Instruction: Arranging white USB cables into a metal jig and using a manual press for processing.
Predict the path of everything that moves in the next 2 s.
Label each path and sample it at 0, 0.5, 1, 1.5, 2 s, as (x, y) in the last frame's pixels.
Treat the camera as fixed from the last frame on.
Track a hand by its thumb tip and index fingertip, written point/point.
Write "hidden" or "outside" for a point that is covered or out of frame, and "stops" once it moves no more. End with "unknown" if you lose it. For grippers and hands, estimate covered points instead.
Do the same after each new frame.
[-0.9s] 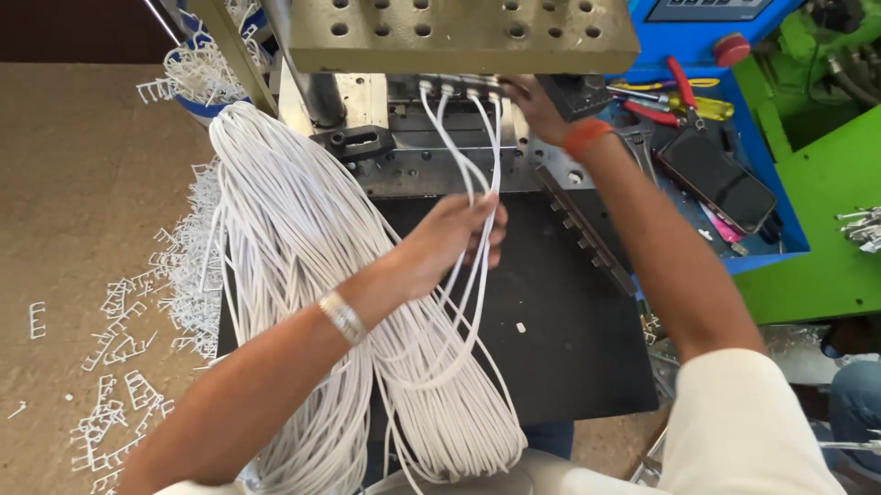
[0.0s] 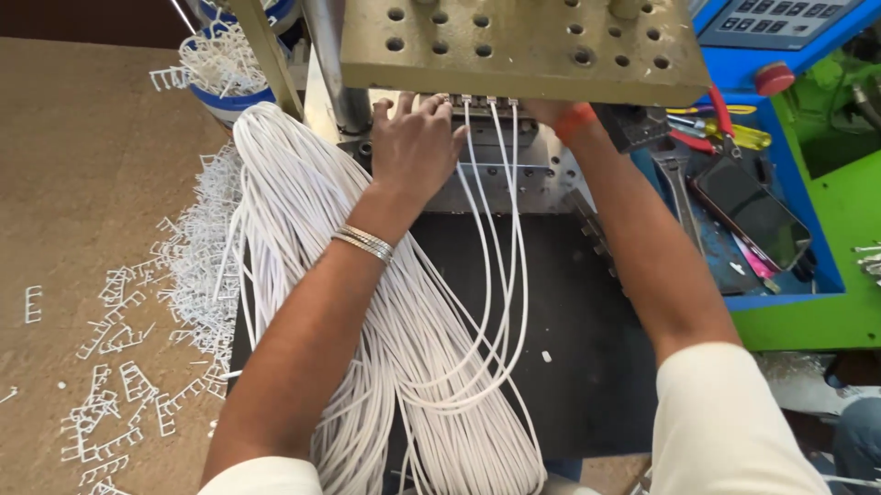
small bunch of white USB cables: (504, 247) (500, 245) (486, 252) stops
left hand: (462, 126)/(446, 103) (466, 128)/(456, 98) (466, 75)/(471, 60) (468, 69)/(467, 62) (325, 174)/(316, 130)
right hand: (520, 86)/(517, 65) (484, 73)/(489, 60) (567, 392)/(562, 367) (589, 392)/(593, 386) (587, 400)/(589, 394)

